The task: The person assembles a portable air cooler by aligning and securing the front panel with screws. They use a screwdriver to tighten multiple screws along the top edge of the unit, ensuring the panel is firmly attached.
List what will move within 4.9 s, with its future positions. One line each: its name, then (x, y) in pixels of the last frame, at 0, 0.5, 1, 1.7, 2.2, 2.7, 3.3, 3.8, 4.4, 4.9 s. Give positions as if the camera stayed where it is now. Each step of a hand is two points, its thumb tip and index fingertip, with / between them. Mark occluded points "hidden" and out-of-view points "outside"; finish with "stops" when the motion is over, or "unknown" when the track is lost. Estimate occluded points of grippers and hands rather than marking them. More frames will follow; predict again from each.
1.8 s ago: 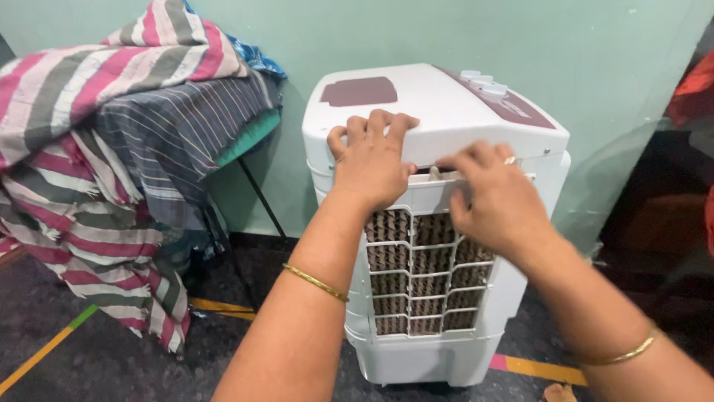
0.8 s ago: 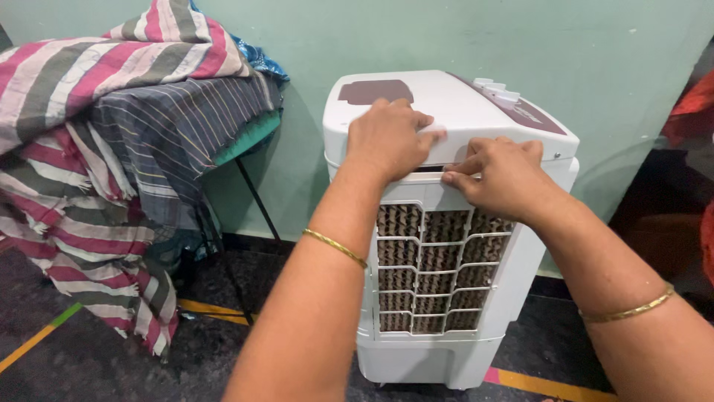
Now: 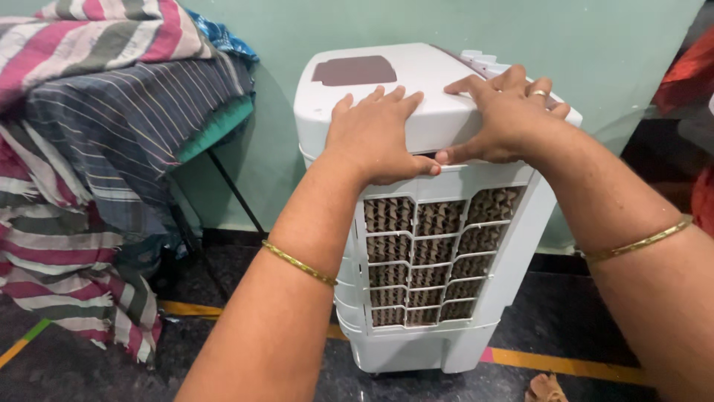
white portable air cooler: (430, 203) (429, 204) (462, 198) (518, 195) (484, 201) (491, 197) (485, 197) (465, 193) (451, 185) (451, 179)
white grille panel with honeycomb pad: (431, 248) (430, 245) (448, 241) (476, 234) (451, 238) (452, 235) (437, 238) (417, 229) (413, 220) (418, 223)
left hand: (434, 177)/(421, 91) (428, 172)/(420, 87) (525, 154)/(434, 74) (546, 168)/(514, 75) (479, 162)/(499, 92) (521, 158)/(497, 81) (508, 162)/(491, 91) (484, 162)/(485, 95) (481, 173)/(448, 77) (477, 182)/(453, 85)
right hand: (441, 169)/(452, 89) (466, 133)/(466, 85) (519, 209)/(571, 177) (522, 205)/(575, 174) (494, 207)/(567, 178) (497, 208)/(570, 179) (487, 184)/(552, 170) (468, 183)/(540, 174) (471, 197)/(560, 107) (482, 188)/(522, 95)

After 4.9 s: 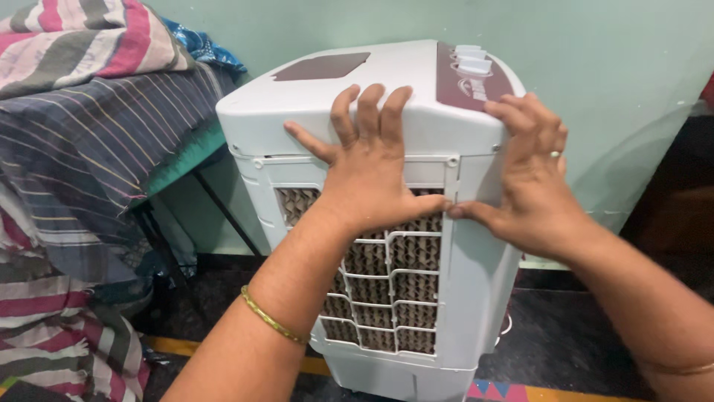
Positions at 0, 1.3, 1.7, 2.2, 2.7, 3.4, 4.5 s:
white portable air cooler: (379, 218) (372, 208) (371, 222) (365, 223) (362, 212) (363, 213) (357, 213)
white grille panel with honeycomb pad: (366, 259) (357, 248) (359, 257) (347, 266) (351, 256) (350, 253) (334, 252)
left hand: (442, 208)/(403, 92) (432, 198)/(418, 101) (445, 190)/(439, 85) (429, 188)/(419, 97) (442, 183)/(421, 97) (438, 188)/(418, 95) (412, 161)/(345, 163)
right hand: (448, 215)/(487, 102) (451, 201)/(477, 116) (461, 204)/(483, 93) (441, 206)/(467, 111) (449, 198)/(472, 108) (444, 201)/(462, 111) (425, 196)/(443, 103)

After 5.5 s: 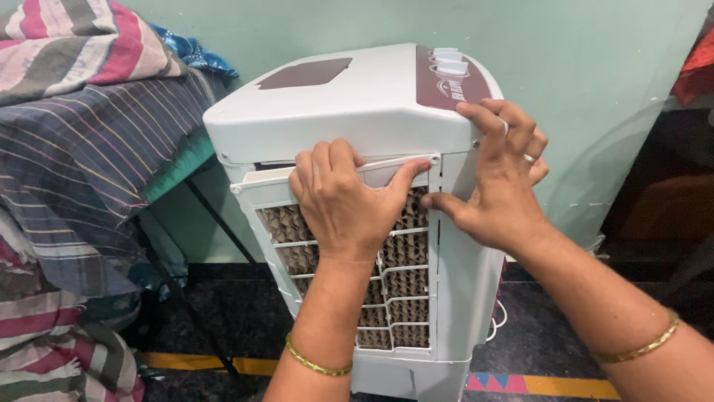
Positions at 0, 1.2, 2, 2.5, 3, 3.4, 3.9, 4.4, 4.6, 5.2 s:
white portable air cooler: (363, 221) (370, 220) (341, 232) (365, 246) (349, 258) (327, 250) (336, 248) (336, 253) (333, 248) (323, 248)
white grille panel with honeycomb pad: (348, 259) (358, 258) (356, 290) (395, 294) (387, 302) (366, 297) (377, 295) (375, 300) (370, 294) (357, 289)
left hand: (427, 162)/(361, 170) (438, 186)/(406, 96) (390, 163)/(400, 89) (309, 236)/(289, 116) (337, 259)/(265, 118) (345, 259)/(285, 121) (363, 262)/(301, 124) (361, 260)/(297, 127) (344, 241)/(282, 128) (320, 260)/(211, 142)
right hand: (424, 206)/(464, 109) (442, 198)/(490, 102) (452, 180)/(501, 101) (450, 194)/(471, 107) (328, 237)/(338, 113) (339, 223)/(342, 112) (366, 212)/(356, 117) (363, 233)/(355, 121) (349, 220)/(345, 125) (320, 239)/(334, 122)

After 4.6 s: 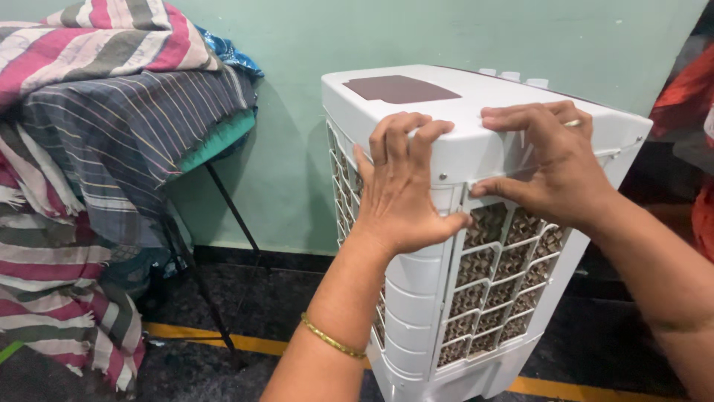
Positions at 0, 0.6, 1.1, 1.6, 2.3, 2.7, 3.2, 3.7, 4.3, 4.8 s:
white portable air cooler: (469, 229) (457, 229) (442, 227) (448, 230) (431, 233) (421, 232) (436, 231) (457, 236) (464, 236) (466, 236)
white grille panel with honeycomb pad: (508, 266) (492, 263) (484, 252) (466, 252) (444, 242) (450, 244) (463, 249) (473, 252) (482, 255) (480, 258)
left hand: (468, 226)/(446, 126) (436, 244)/(392, 132) (431, 319)/(363, 269) (399, 296)/(348, 252) (364, 249)/(349, 238) (399, 246)/(367, 222) (409, 264)/(375, 230) (397, 292)/(360, 262) (402, 294)/(364, 263) (416, 276)/(362, 220)
right hand: (482, 207)/(488, 129) (438, 226)/(477, 127) (407, 312)/(404, 300) (408, 301)/(388, 284) (395, 268)/(381, 260) (420, 243)/(411, 224) (414, 260)/(421, 212) (397, 286)/(391, 249) (408, 301)/(454, 257) (401, 297)/(449, 253)

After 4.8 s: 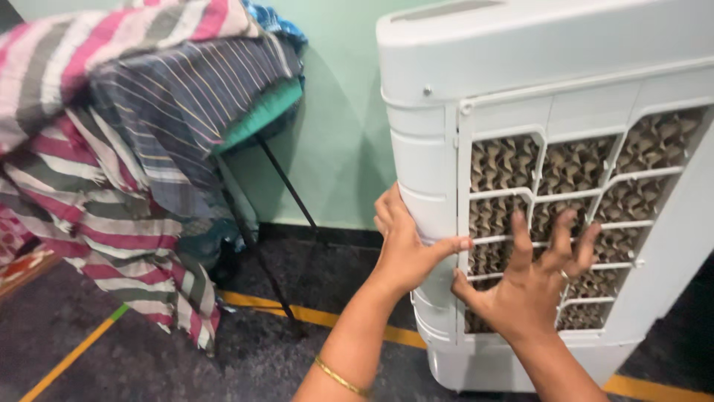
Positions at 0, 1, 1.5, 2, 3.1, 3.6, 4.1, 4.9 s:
white portable air cooler: (541, 190) (576, 177) (673, 185) (707, 150) outside outside outside outside
white grille panel with honeycomb pad: (563, 218) (696, 185) outside outside outside outside outside outside
left hand: (471, 244)/(400, 176) (617, 247)/(522, 197) outside outside outside outside outside outside
right hand: (452, 270)/(517, 213) (573, 281)/(641, 191) (684, 284)/(690, 267) outside outside outside outside (707, 267)/(712, 248)

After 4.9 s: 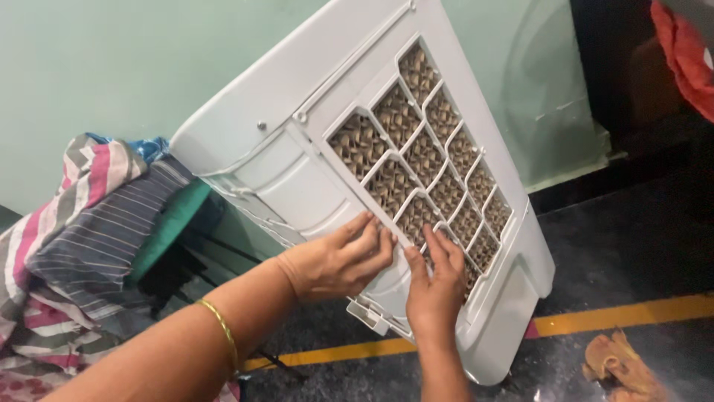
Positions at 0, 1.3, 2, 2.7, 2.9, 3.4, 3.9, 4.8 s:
white portable air cooler: (379, 184) (364, 195) (400, 185) (411, 174) (404, 178) (380, 191) (354, 204) (348, 213)
white grille panel with honeycomb pad: (418, 168) (396, 178) (456, 163) (468, 155) (461, 159) (409, 181) (375, 199) (369, 201)
left hand: (363, 276)/(379, 239) (353, 289)/(359, 254) (441, 195)/(435, 184) (460, 194)/(450, 161) (449, 199)/(439, 169) (395, 235)/(398, 190) (349, 268)/(359, 222) (337, 266)/(351, 228)
right hand: (410, 251)/(427, 230) (385, 262)/(401, 236) (453, 230)/(463, 214) (464, 220)/(472, 210) (456, 227)/(464, 219) (402, 254)/(423, 243) (359, 280)/(383, 266) (350, 284)/(389, 252)

